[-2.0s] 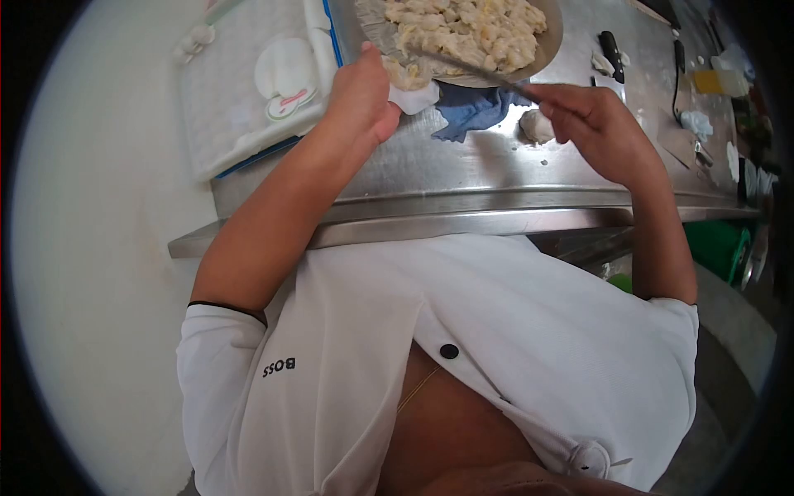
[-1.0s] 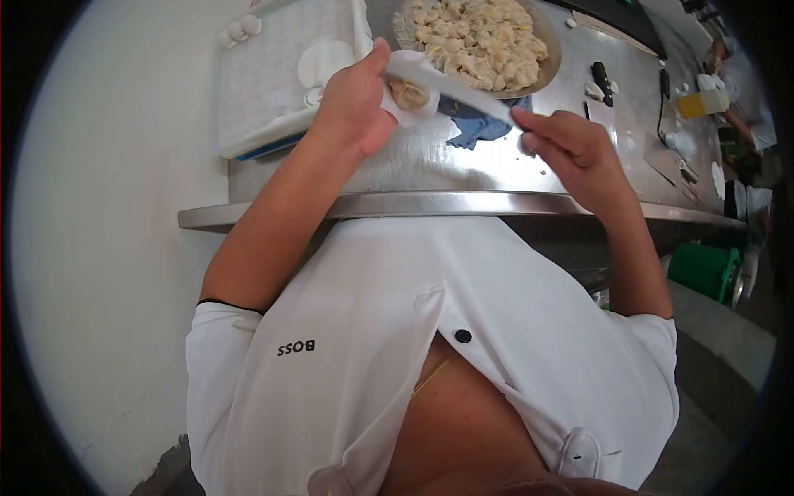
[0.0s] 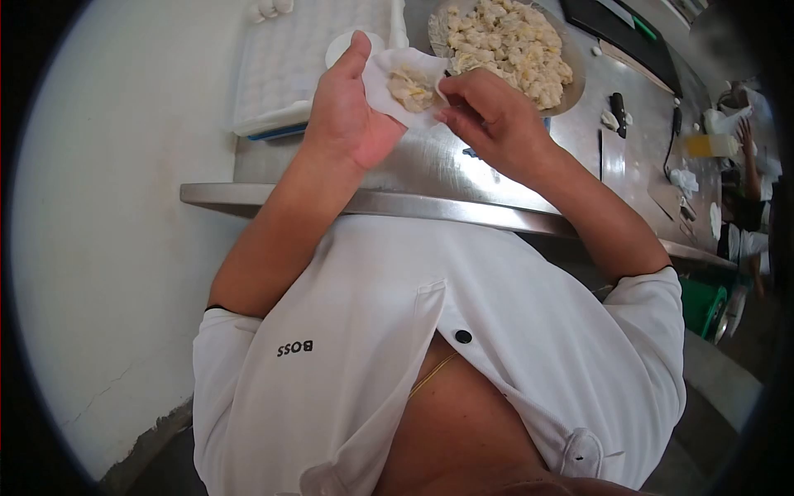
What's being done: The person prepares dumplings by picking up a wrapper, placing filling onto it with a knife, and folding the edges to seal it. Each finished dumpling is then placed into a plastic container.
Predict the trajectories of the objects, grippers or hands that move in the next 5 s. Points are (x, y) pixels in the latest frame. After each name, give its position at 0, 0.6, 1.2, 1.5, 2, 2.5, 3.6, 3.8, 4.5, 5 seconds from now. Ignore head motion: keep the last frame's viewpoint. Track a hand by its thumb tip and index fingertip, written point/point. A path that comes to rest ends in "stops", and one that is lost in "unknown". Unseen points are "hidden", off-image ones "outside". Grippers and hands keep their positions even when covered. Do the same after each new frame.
white dumpling wrapper with filling: (406, 88) (413, 97) (411, 102) (414, 105) (421, 102) (430, 109) (436, 114) (439, 119) stops
left hand: (358, 32)/(412, 39) (371, 42)/(417, 51) (372, 51)/(411, 54) (382, 53)/(420, 59) (395, 63)/(418, 70) (420, 77)/(434, 81) (430, 92)/(441, 101) (433, 96)/(444, 106) (443, 107)/(442, 102) (441, 107)/(441, 106)
right hand: (446, 116)/(446, 84) (454, 116)/(447, 91) (454, 119)/(449, 101) (451, 119)/(452, 105) (455, 102)/(455, 100) (456, 106)/(454, 104) (458, 113)/(456, 106) stops

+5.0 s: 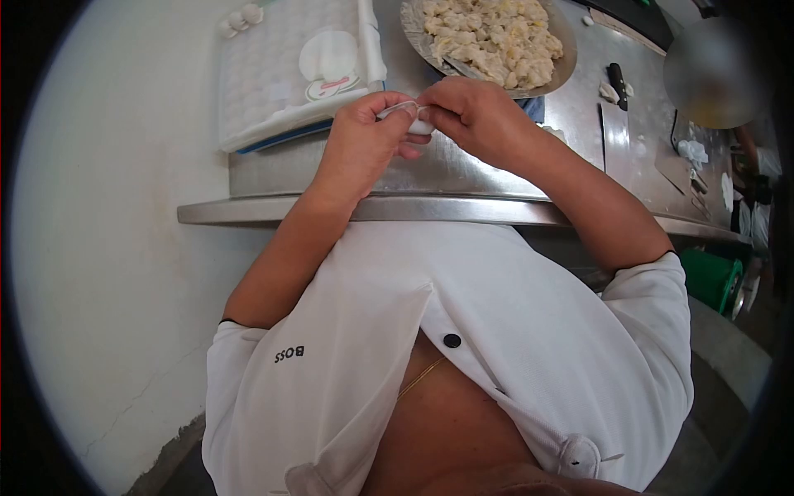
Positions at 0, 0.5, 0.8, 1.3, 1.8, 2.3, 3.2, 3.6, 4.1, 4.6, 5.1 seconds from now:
white dumpling wrapper with filling: (413, 118) (415, 116) (414, 112) (416, 109) (418, 110) (413, 116) (404, 97) (406, 99) (410, 109) (415, 112) (408, 115)
left hand: (414, 102)/(417, 100) (416, 103)/(415, 99) (410, 97)/(415, 94) (406, 96)/(413, 92) (402, 97)/(410, 92) (393, 89)/(422, 96) (379, 78)/(400, 78) (367, 78)/(395, 73) (395, 83)/(424, 91) (400, 81)/(424, 97) (395, 81)/(420, 98)
right hand: (432, 112)/(430, 104) (432, 109)/(430, 104) (434, 111)/(434, 104) (432, 105)/(437, 102) (435, 105)/(435, 99) (430, 108)/(420, 108) (421, 88)/(423, 114) (425, 100)/(424, 102) stops

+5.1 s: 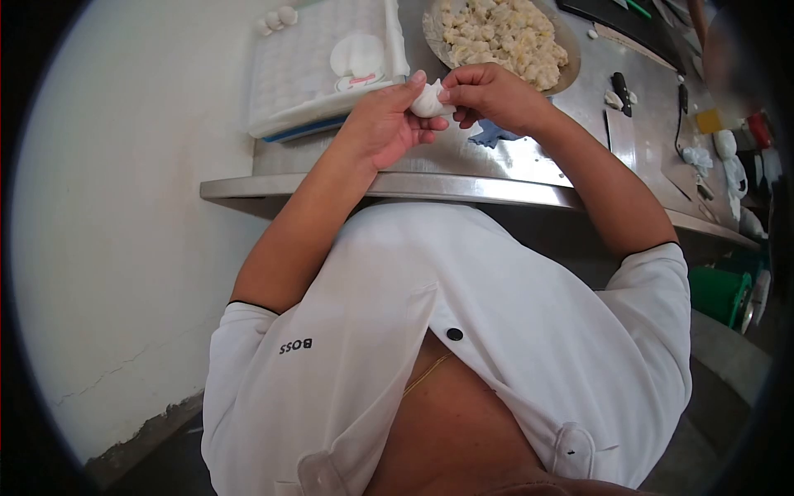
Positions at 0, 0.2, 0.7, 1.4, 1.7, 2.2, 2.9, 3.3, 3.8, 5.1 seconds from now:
white dumpling wrapper with filling: (428, 100) (430, 100) (428, 101) (430, 101) (430, 99) (419, 93) (280, 74) (257, 33) hidden (261, 38)
left hand: (417, 69)/(438, 87) (417, 71)/(438, 89) (419, 71)/(438, 88) (417, 71)/(438, 88) (417, 70)/(436, 86) (405, 67)/(423, 79) (246, 86)/(271, 88) (256, 103)/(261, 100) (257, 107)/(263, 101) (304, 108)/(304, 98)
right hand: (444, 90)/(440, 98) (448, 84)/(441, 94) (443, 92)/(444, 102) (443, 92)/(443, 101) (445, 89)/(445, 98) (452, 74)/(449, 79) (283, 73)/(283, 61) (256, 35)/(267, 32) (256, 40)/(264, 35) (502, 106)/(501, 104)

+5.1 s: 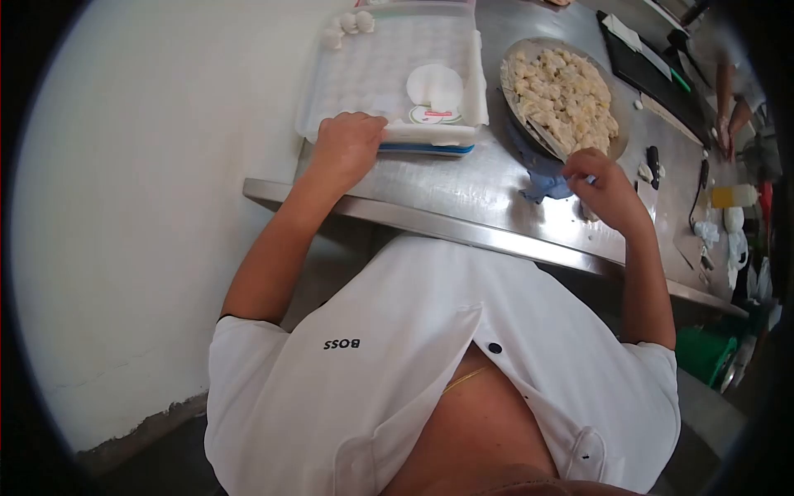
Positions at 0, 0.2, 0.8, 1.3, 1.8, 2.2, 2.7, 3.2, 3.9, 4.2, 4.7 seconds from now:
metal table knife: (548, 140) (548, 140) (548, 140) (548, 140) (548, 140) (548, 140) (548, 140) (548, 140) (548, 140) (563, 152) (564, 125)
white dumpling wrapper with filling: hidden hidden (388, 91) (464, 136) (522, 156) (528, 155) (523, 154) (514, 159) (497, 174) (503, 147) (509, 144)
left hand: (382, 131)/(383, 120) (382, 123)/(381, 116) (341, 66)/(375, 60) (436, 92)/(460, 97) (501, 129)/(515, 135) (538, 168)/(523, 155) (511, 163)/(508, 146) (487, 142)/(492, 143) (486, 121)/(516, 148) (507, 146)/(501, 170) (521, 154)/(504, 150)
right hand: (570, 180)/(567, 175) (594, 166)/(600, 167) (579, 166)/(597, 174) (576, 168)/(594, 174) (541, 151)/(534, 147) (542, 154)/(529, 148) (532, 156)/(524, 151) (543, 142)/(537, 143) (536, 193)/(526, 175) (578, 181)/(582, 167) (584, 150)/(577, 136)

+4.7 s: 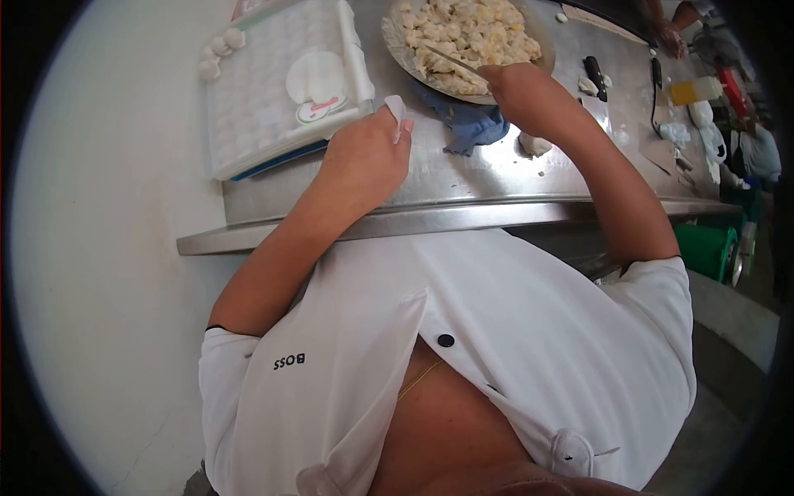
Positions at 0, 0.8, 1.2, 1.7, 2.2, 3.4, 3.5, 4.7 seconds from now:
metal table knife: (464, 66) (468, 75) (467, 72) (479, 81) (484, 111) hidden hidden hidden
white dumpling wrapper with filling: (396, 114) (404, 119) (417, 116) (422, 105) (421, 97) (375, 103) (375, 102) (369, 98)
left hand: (411, 121)/(394, 121) (402, 94)/(403, 102) (410, 74)/(413, 91) (406, 62)/(415, 72) (389, 55)/(408, 59) (323, 58)/(364, 49) (323, 59)/(363, 49) (377, 94)/(377, 76)
right hand: (497, 86)/(486, 73) (497, 82)/(487, 76) (488, 80)/(476, 73) (507, 92)/(493, 83) (521, 138)/(503, 118) (407, 128)/(410, 103) (406, 127)/(410, 104) (411, 111)/(415, 108)

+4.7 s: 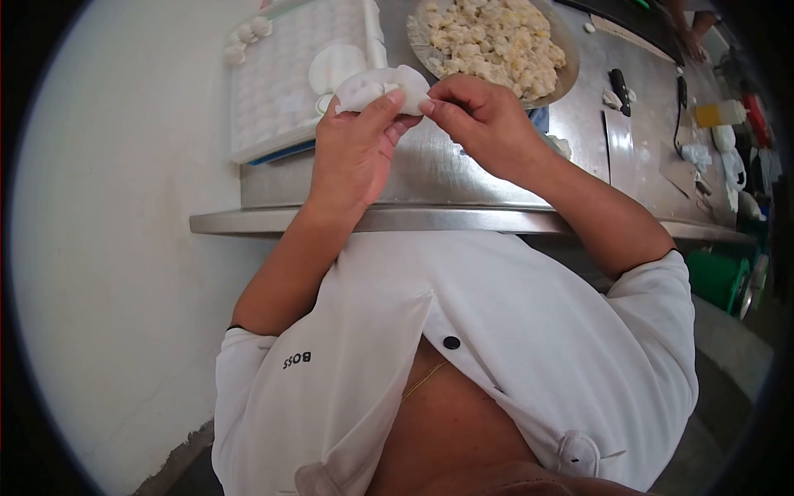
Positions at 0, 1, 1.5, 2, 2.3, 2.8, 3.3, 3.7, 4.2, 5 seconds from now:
white dumpling wrapper with filling: (385, 92) (395, 98) (400, 103) (403, 108) (406, 113) (408, 116) (413, 116) (416, 116) stops
left hand: (392, 89)/(394, 71) (404, 95)/(406, 81) (409, 99)/(413, 87) (405, 99)/(407, 90) (411, 104)/(412, 96) (411, 105)/(414, 98) (408, 104)/(418, 98) stops

